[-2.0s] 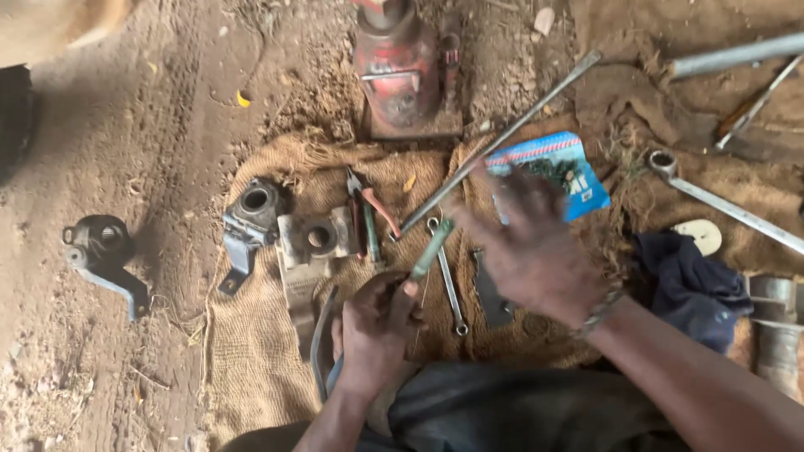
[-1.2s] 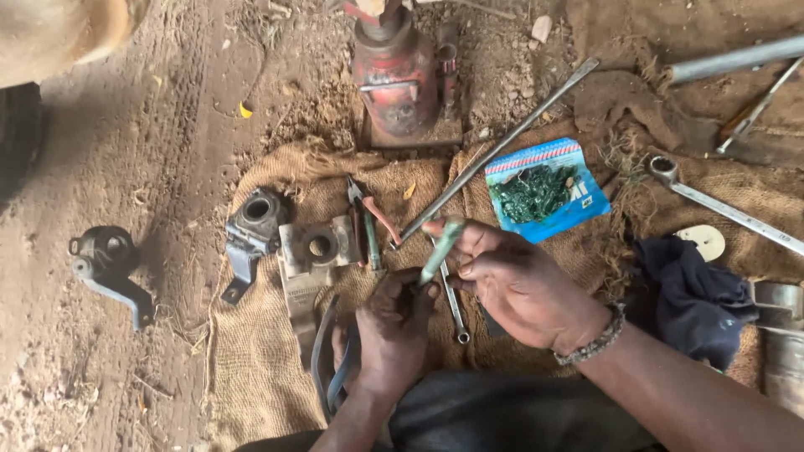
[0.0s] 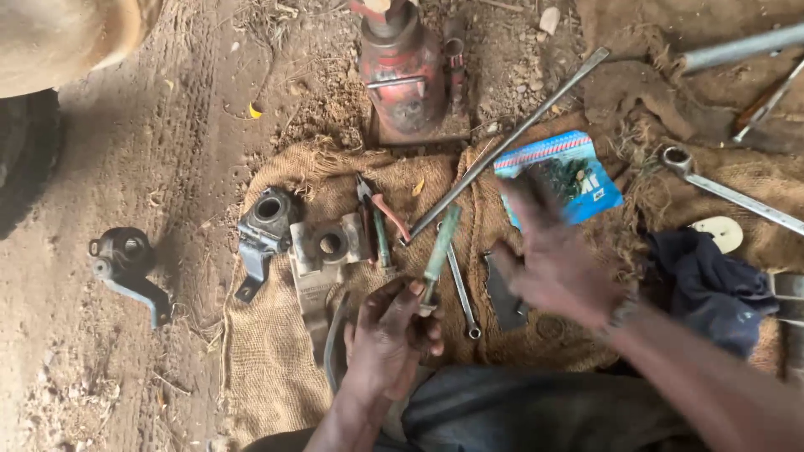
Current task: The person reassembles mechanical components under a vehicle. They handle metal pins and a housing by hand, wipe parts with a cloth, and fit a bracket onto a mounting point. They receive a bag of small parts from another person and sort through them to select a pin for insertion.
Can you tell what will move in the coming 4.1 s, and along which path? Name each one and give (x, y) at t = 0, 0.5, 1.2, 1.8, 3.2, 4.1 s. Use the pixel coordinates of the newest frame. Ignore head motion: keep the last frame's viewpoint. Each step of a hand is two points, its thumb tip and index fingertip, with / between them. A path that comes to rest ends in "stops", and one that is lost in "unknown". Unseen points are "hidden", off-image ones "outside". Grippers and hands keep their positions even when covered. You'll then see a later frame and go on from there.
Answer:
greased green bolt: (438, 254) (449, 250) (437, 254) (429, 246) (451, 246) (460, 238)
left hand: (418, 284)/(430, 294) (437, 280)/(428, 272) (420, 284)/(411, 283) (419, 278)/(412, 282) (442, 276)/(450, 280) (456, 272)/(446, 269)
right hand: (501, 239)/(487, 183) (500, 243)/(480, 212) (497, 256)/(466, 214) (517, 228)/(468, 202) (527, 236)/(479, 186) (482, 252)/(470, 207)

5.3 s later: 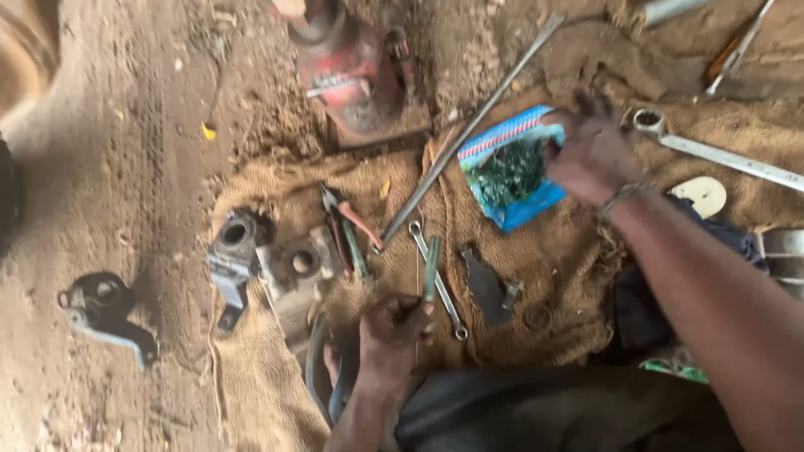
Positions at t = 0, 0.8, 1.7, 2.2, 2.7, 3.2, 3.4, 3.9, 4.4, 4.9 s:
greased green bolt: (431, 276) (481, 287) (443, 266) (452, 252) (452, 251) (453, 246) (458, 243) (444, 255) (454, 229) (455, 237)
left hand: (428, 301)/(430, 304) (465, 308)/(460, 301) (449, 288)/(455, 292) (455, 282)/(454, 282) (451, 282)/(449, 286) (450, 282)/(447, 287) (451, 280)/(452, 287) (426, 274)/(437, 283) (446, 264)/(438, 264) (441, 264)/(436, 263)
right hand: (552, 152)/(552, 122) (557, 166)/(557, 157) (525, 224)/(532, 174) (503, 239)/(456, 211) (509, 227)/(462, 220) (511, 225)/(460, 210) (513, 216)/(474, 203) (502, 228)/(486, 197) (499, 219)/(484, 219) (530, 218)/(492, 186)

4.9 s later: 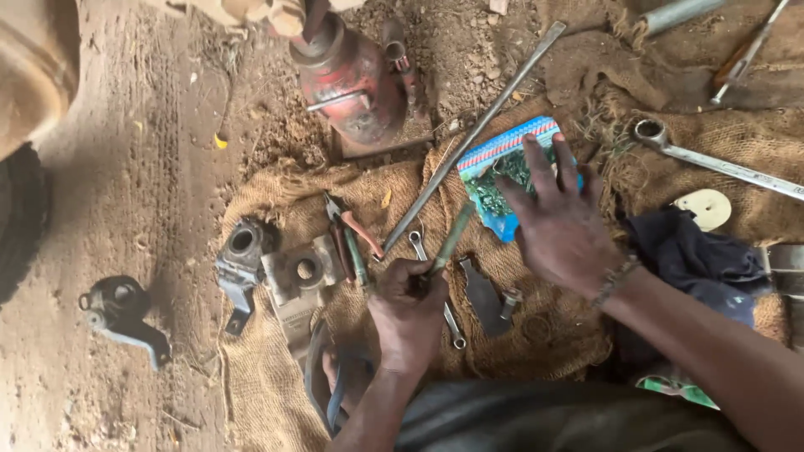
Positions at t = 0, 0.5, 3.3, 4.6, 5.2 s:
dusty beige metal bracket housing: (301, 286) (301, 286) (316, 273) (299, 269) (259, 276)
dark blue cloth: (697, 264) (681, 269) hidden hidden hidden
left hand: (437, 270)/(432, 269) (428, 265)/(421, 266) (306, 331)/(314, 320) (288, 270)/(291, 256) (288, 305)/(281, 296)
right hand: (527, 223)/(487, 191) (695, 301)/(703, 233) (697, 295)/(648, 253) outside/(729, 328) outside

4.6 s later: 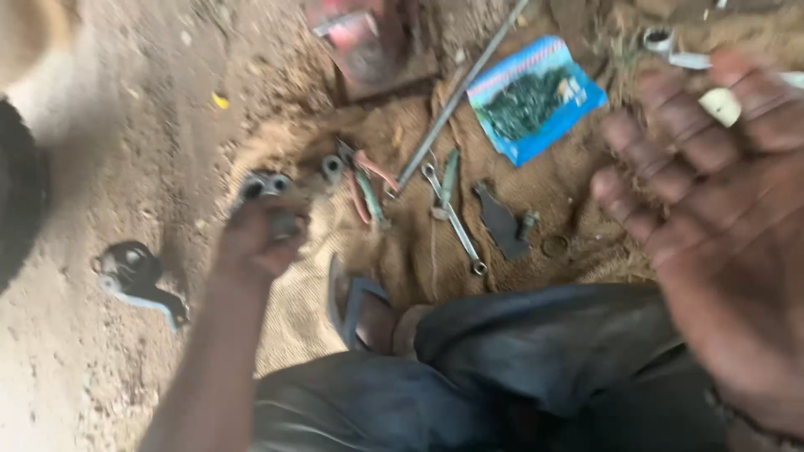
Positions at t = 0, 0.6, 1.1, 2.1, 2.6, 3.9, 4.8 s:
dusty beige metal bracket housing: (299, 195) (246, 210) (242, 251) (261, 268) (76, 416) stops
dark blue cloth: hidden hidden (766, 400) outside (756, 199) outside (790, 436)
green patterned rag: hidden hidden hidden hidden (760, 146) (290, 390) outside
left hand: (288, 199)/(290, 188) (290, 239)/(282, 233) (308, 256)/(307, 247) (299, 267)/(287, 286) (266, 338)/(243, 274) (296, 334)/(316, 331) outside
right hand: outside/(703, 67) (741, 313)/(518, 281) (450, 403)/(452, 302) (735, 217)/(722, 185) outside outside outside/(470, 428)

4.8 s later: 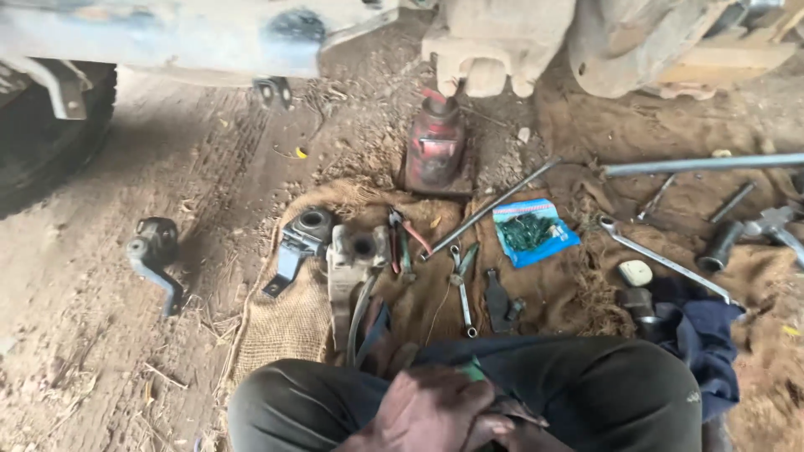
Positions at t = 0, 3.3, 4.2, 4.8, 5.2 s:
dusty beige metal bracket housing: (354, 261) (354, 261) (354, 261) (317, 261) (311, 246)
green patterned rag: (484, 395) (395, 395) stops

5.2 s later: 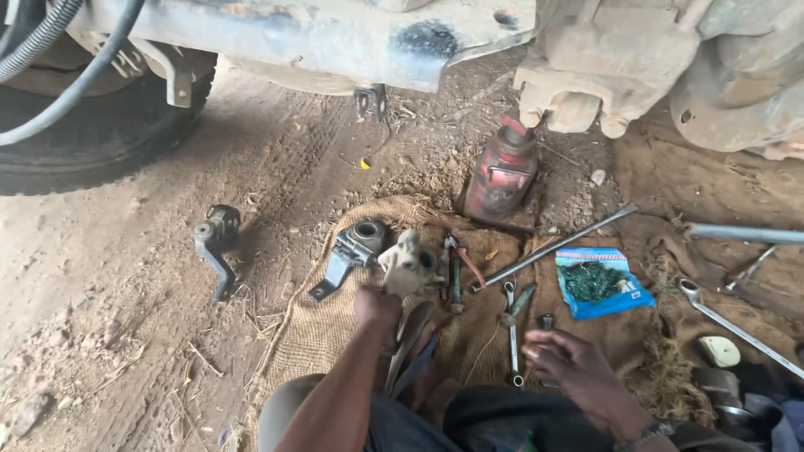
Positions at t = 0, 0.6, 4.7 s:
dusty beige metal bracket housing: (404, 267) (423, 260) (460, 317)
left hand: (397, 301)/(389, 297) (431, 283)/(443, 285) (458, 372)/(455, 347)
right hand: (535, 350)/(529, 337) (456, 303)/(461, 311) (510, 324)/(464, 313)

